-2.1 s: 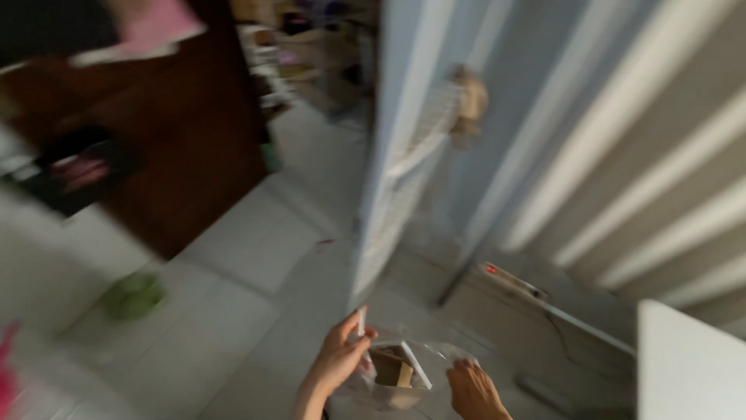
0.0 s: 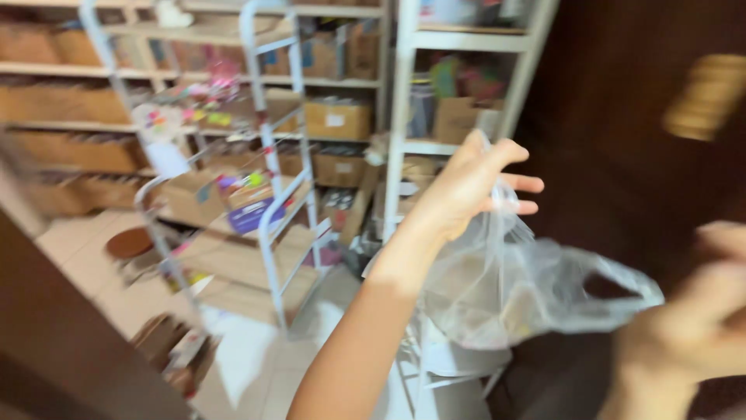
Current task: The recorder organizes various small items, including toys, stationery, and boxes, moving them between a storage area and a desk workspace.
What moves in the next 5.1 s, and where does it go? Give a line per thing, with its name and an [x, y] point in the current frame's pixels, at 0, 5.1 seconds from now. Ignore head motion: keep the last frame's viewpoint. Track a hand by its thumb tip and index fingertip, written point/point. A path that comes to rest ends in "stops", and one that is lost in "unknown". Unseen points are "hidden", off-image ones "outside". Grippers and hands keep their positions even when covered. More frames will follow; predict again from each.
right hand: [738, 251]/[711, 236] [129, 243]/[135, 245]

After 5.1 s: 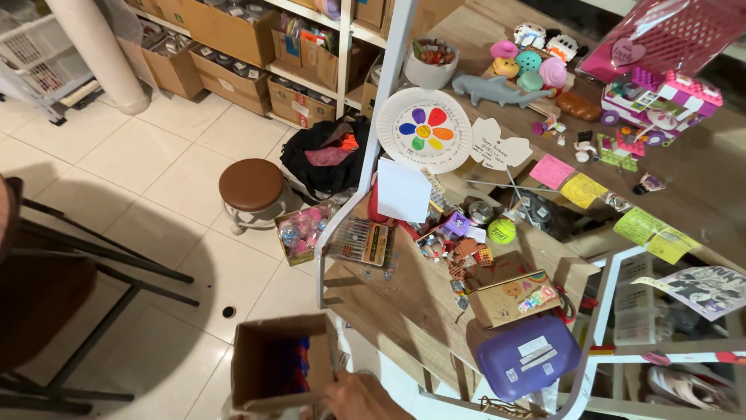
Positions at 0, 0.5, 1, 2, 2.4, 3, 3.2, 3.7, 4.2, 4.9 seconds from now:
translucent plastic bag with cardboard pieces: hidden outside outside [223, 381] [230, 374] [213, 395] stops
small open square cardboard box: [283, 362] [294, 351] [281, 339] [262, 315] [250, 332] stops
cardboard craft box with two round discs: hidden [276, 347] [276, 347] [276, 347] [272, 349] [262, 347] [264, 349] [263, 336] [252, 338] [248, 333]
white bent straw: hidden hidden hidden [294, 341] [294, 341] [286, 333] [269, 350] [266, 342] [250, 348] [282, 307]
right hand: [330, 404]/[336, 400] [345, 383]/[357, 376] [338, 349]/[339, 344] [289, 304]/[291, 289] [289, 340]/[279, 322] [288, 324]/[280, 315] [285, 322]/[276, 316] [286, 316]/[289, 309] [268, 335]/[267, 329] [299, 298]/[298, 299]

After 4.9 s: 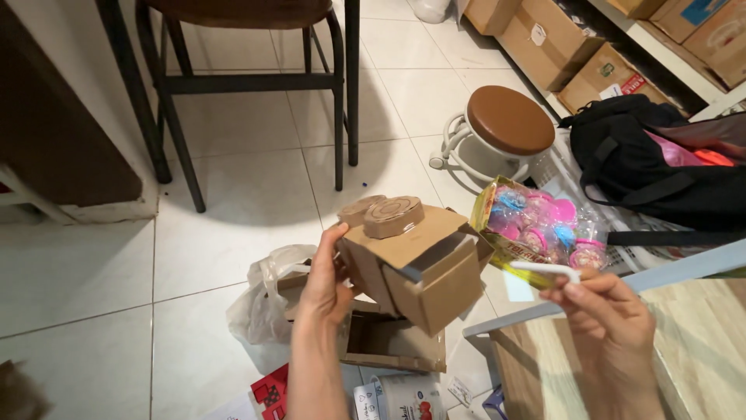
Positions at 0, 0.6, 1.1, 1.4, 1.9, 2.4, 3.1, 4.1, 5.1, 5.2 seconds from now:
translucent plastic bag with cardboard pieces: [268, 297] [268, 297] [268, 297] [268, 297] [268, 297] [268, 297] [268, 297] [273, 294] [284, 305] [271, 310]
cardboard craft box with two round discs: [410, 259] [413, 250] [414, 246] [397, 246] [377, 233] [420, 241] [482, 257] [343, 276] [317, 288] [296, 296]
white bent straw: [545, 270] [510, 315] [480, 324] [492, 333] [544, 356] [540, 346] [536, 334] hidden hidden hidden
left hand: [340, 229]/[353, 230] [351, 226]/[358, 221] [367, 229]/[361, 216] [342, 224]/[340, 214] [316, 225]/[329, 221] [356, 223]/[361, 217] [423, 240]/[416, 224] [257, 269]/[251, 272] [396, 279]/[385, 246] [362, 265]/[345, 233]
right hand: [577, 289]/[576, 287] [510, 285]/[490, 304] [475, 288]/[471, 313] [481, 302]/[487, 329] [529, 315]/[525, 338] [515, 302]/[519, 335] [554, 285]/[515, 308] [392, 275]/[384, 278] [377, 282]/[371, 266] [368, 275]/[363, 266]

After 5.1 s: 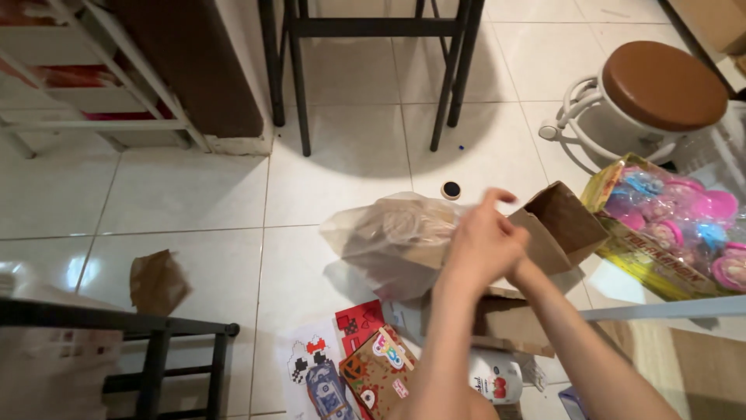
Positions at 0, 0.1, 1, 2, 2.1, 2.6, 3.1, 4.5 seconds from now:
translucent plastic bag with cardboard pieces: [390, 243] [378, 245] [394, 256] [441, 226] [449, 226] [431, 220] [431, 233] [431, 233]
cardboard craft box with two round discs: [410, 239] [389, 243] [389, 249] [431, 226] [442, 224] [414, 221] [410, 226] [410, 226]
long taped cardboard box with rectangular opening: [504, 322] [504, 322] [504, 322] [503, 321] [497, 295] [461, 277] stops
white yogurt tub with strawberry label: [495, 377] [495, 377] [495, 377] [495, 377] [495, 377] [490, 331] [500, 368] [505, 372]
hand-drawn birthday card: [457, 354] [457, 354] [457, 354] [457, 354] [457, 354] [462, 341] [505, 363] [490, 358]
left hand: [515, 232]/[505, 199] [481, 212]/[466, 180] [365, 233]/[356, 238] [422, 203]/[401, 166] [429, 203]/[411, 162] [399, 203]/[392, 176] [488, 417]/[462, 330] [451, 354]/[458, 336]
right hand: [480, 240]/[474, 224] [470, 231]/[463, 223] [410, 219]/[413, 218] [538, 315]/[548, 317] [538, 293]/[546, 301] [461, 331]/[502, 308] [526, 375]/[507, 349] [505, 364]/[519, 355]

